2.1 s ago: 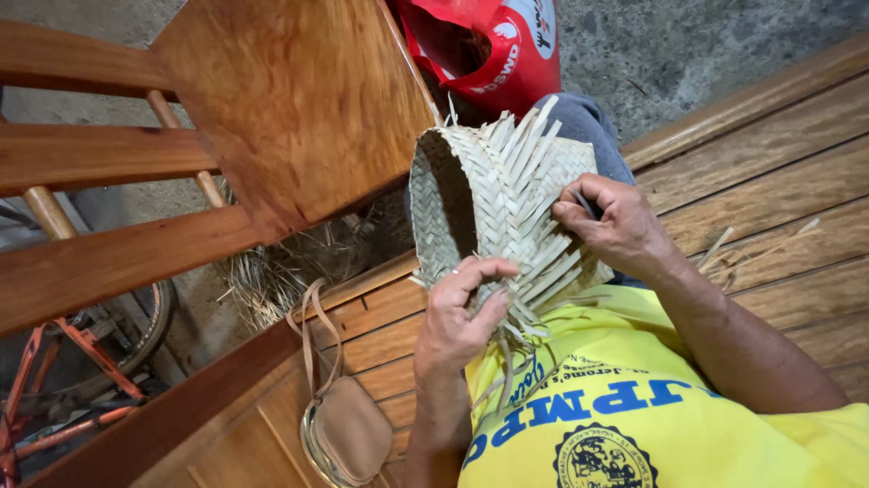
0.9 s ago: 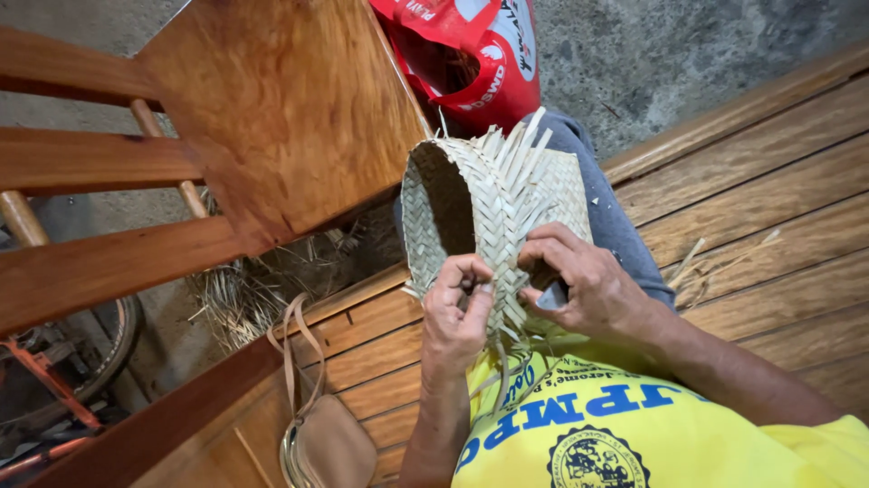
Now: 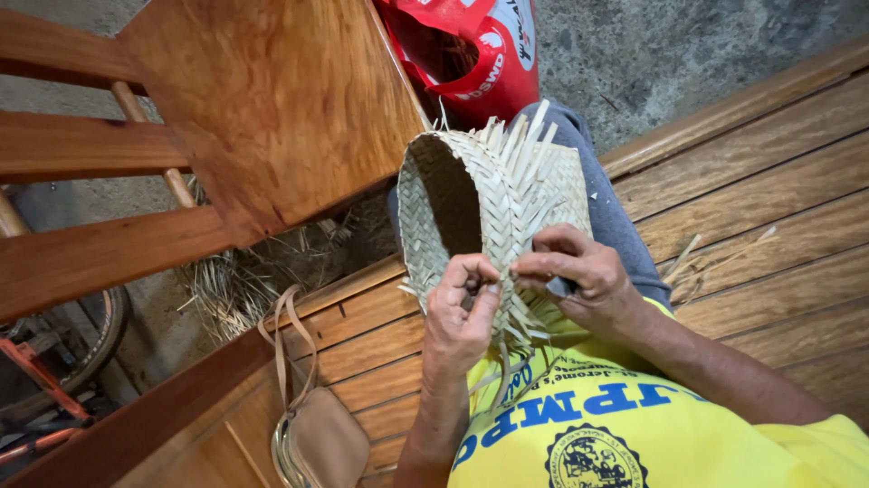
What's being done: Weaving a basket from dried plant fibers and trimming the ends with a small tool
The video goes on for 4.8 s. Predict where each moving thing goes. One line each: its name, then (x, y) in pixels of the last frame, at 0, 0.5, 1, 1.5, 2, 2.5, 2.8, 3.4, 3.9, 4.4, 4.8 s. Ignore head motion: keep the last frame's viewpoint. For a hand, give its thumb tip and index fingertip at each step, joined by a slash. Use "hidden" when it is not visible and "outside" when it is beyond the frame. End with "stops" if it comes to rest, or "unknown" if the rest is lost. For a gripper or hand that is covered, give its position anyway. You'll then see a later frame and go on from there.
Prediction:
small black-handled knife: (570, 281) (576, 279) (578, 281) (669, 251) (656, 265) (600, 305) (558, 292) (567, 282) (564, 276) (555, 272) (567, 286)
left hand: (496, 287)/(498, 278) (497, 286)/(501, 277) (498, 281)/(488, 272) (496, 287)/(493, 254) (485, 279)/(499, 271) (480, 281)/(487, 305) (477, 282)/(480, 311) (486, 279)/(487, 312) (493, 280)/(496, 309) (494, 282)/(491, 302) (498, 283)/(499, 300)
right hand: (519, 277)/(514, 269) (535, 305)/(517, 269) (543, 330)/(518, 281) (652, 212)/(648, 207) (672, 249)/(654, 240) (545, 306)/(549, 300) (517, 302)/(506, 278) (532, 294)/(539, 277) (525, 286)/(538, 271) (530, 304)/(541, 266) (525, 295)/(550, 284)

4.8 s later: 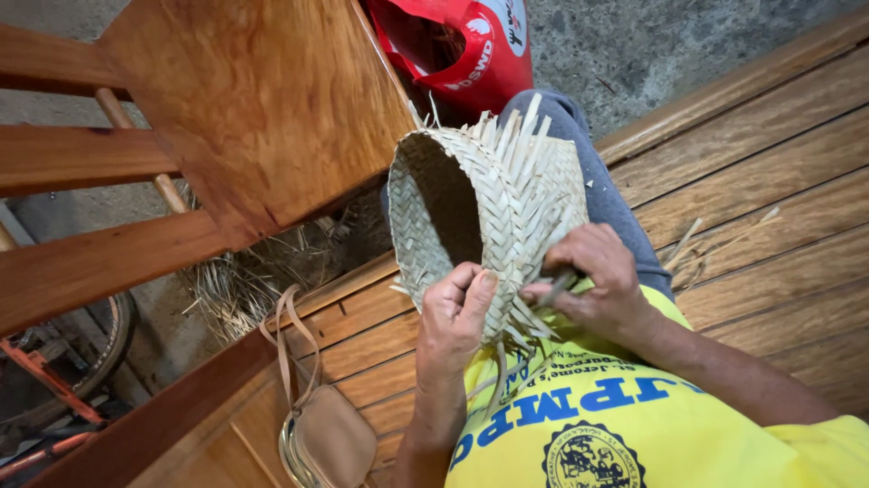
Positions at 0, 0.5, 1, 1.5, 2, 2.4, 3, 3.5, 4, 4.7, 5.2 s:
woven plant-fiber basket: (489, 221) (499, 219) (513, 218) (516, 220) (515, 220) (515, 219) (516, 217) (514, 217) (519, 217) (508, 215) (511, 214)
small black-handled knife: (565, 279) (571, 300) (577, 305) (578, 306) (579, 305) (578, 304) (576, 303) (571, 303) (585, 299) (567, 300) (568, 299)
left hand: (493, 280)/(495, 297) (514, 306)/(497, 268) (487, 286)/(491, 305) (534, 314)/(506, 286) (487, 285)/(495, 300) (482, 288)/(492, 304) (491, 286)/(497, 295) (491, 288)/(489, 304) (486, 282)/(490, 292) (493, 299)/(488, 293) (484, 298)/(474, 299)
right hand: (522, 290)/(548, 278) (529, 318)/(519, 297) (537, 324)/(533, 309) (539, 326)/(536, 309) (544, 327)/(535, 308) (538, 322)/(534, 307) (537, 321)/(527, 307) (540, 322)/(522, 306) (559, 317)/(526, 309) (531, 327)/(513, 307) (534, 322)/(515, 299)

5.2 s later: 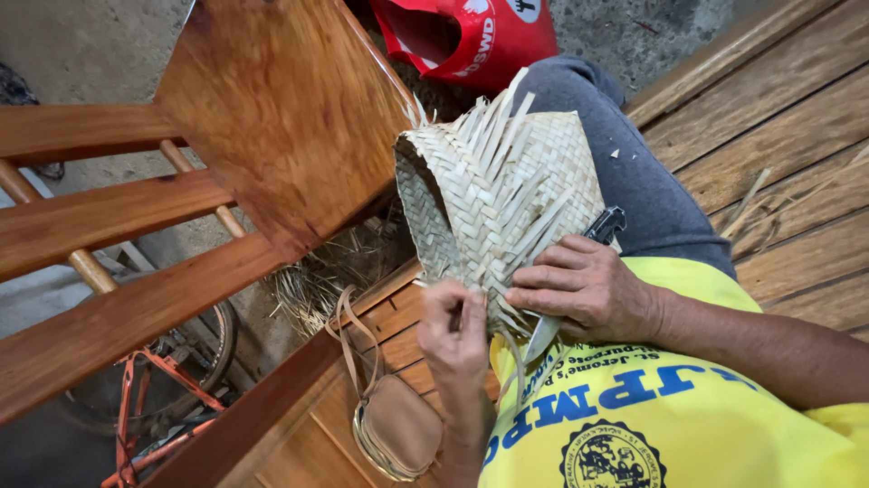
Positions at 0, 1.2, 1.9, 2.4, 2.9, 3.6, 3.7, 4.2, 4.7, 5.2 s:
woven plant-fiber basket: (500, 207) (459, 264) (443, 264) (448, 257) (451, 247) (472, 230) (471, 228) stops
small black-handled knife: (572, 286) (512, 222) (486, 297) (477, 285) (491, 281) (552, 231) (555, 227) (568, 215) (558, 223) (564, 234)
left hand: (482, 295)/(471, 297) (431, 318)/(436, 308) (424, 315)/(434, 313) (438, 309)/(415, 292) (421, 310)/(420, 301) (430, 309)/(424, 304) (432, 310)/(427, 304) (435, 311)/(430, 305) stops
right hand: (540, 313)/(513, 293) (471, 255)/(462, 202) (436, 327)/(412, 312) (430, 302)/(433, 298) (440, 308)/(435, 283) (470, 277)/(486, 255) (468, 269)/(488, 245) (481, 265)/(505, 241) (484, 268)/(501, 245) (485, 282)/(506, 257)

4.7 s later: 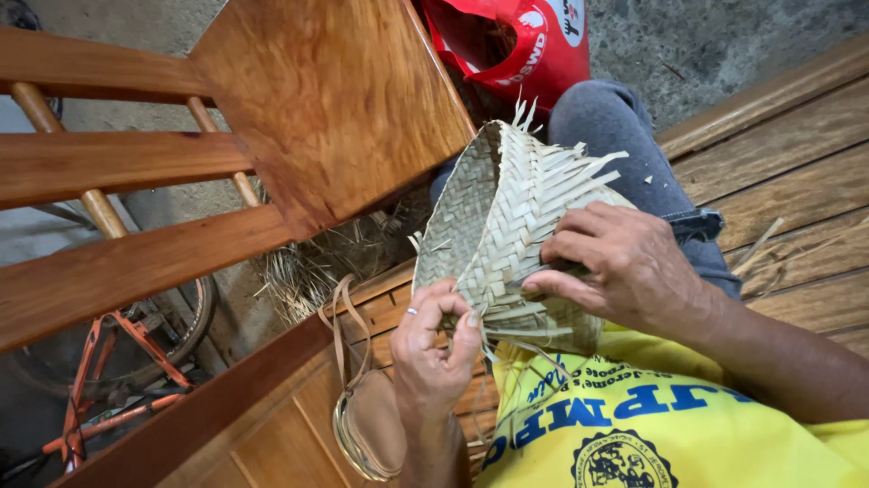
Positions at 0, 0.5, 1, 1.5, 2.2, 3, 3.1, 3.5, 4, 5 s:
woven plant-fiber basket: (523, 235) (526, 234) (530, 233) (534, 231) (535, 232) (544, 230) stops
small black-handled knife: (619, 251) (624, 263) (642, 272) (639, 264) (616, 267) (635, 264) (635, 265) (639, 265) (610, 255) (608, 255)
left hand: (472, 324)/(467, 315) (475, 325)/(472, 316) (485, 319)/(481, 315) (482, 316)/(478, 307) (482, 322)/(479, 312) (485, 311)/(485, 301) (489, 313)/(488, 305) (491, 312)/(489, 304) (480, 302)/(478, 298) (486, 285)/(487, 290)
right hand: (532, 284)/(554, 264) (533, 298)/(557, 276) (535, 290)/(562, 276) (539, 294)/(556, 274) (531, 290)/(557, 274) (550, 287)/(571, 272) (543, 291)/(566, 275) (534, 285)/(567, 271) (524, 284)/(549, 265) (523, 274)/(544, 264)

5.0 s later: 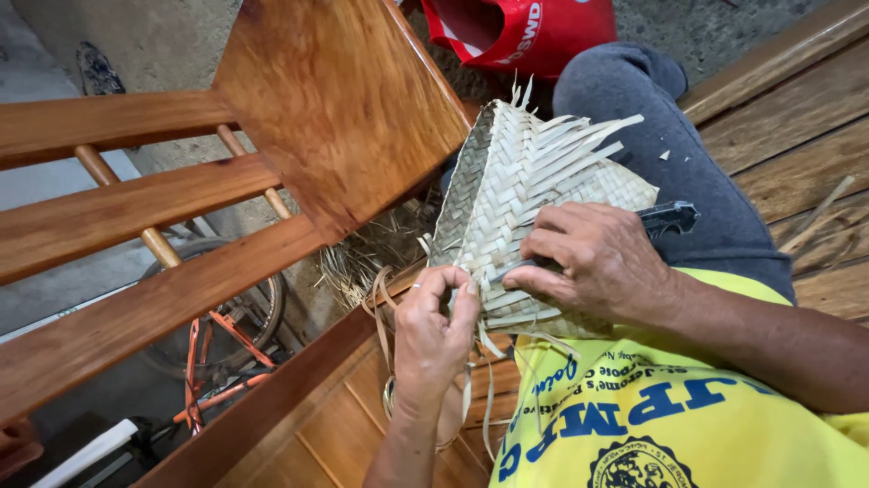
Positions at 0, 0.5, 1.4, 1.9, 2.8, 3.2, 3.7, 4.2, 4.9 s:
left hand: (468, 288)/(471, 292) (472, 298)/(466, 303) (476, 295)/(468, 300) (477, 296)/(467, 300) (486, 290)/(469, 293) (490, 290)/(488, 288) (491, 316)/(490, 286) (485, 315)/(469, 298) (484, 312)/(474, 292)
right hand: (508, 273)/(531, 258) (511, 274)/(535, 260) (512, 278)/(536, 263) (514, 279)/(537, 265) (517, 281)/(539, 265) (521, 288)/(541, 266) stops

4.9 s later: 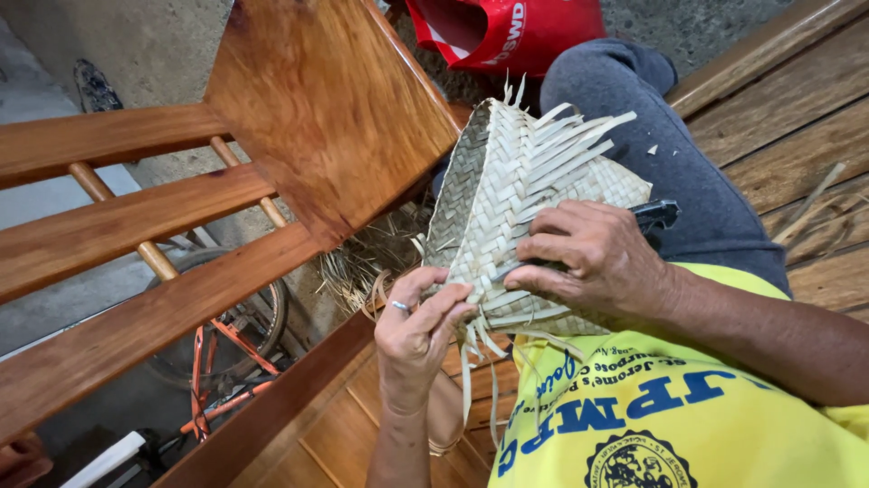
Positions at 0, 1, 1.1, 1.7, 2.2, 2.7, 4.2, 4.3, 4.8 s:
left hand: (476, 307)/(465, 288) (479, 312)/(468, 293) (476, 310)/(466, 296) (473, 309)/(461, 292) (474, 310)/(460, 294) (484, 311)/(472, 292) (479, 296)/(471, 314) (481, 295)/(474, 312) (485, 294)/(481, 305)
right hand: (510, 281)/(528, 262) (525, 288)/(533, 267) stops

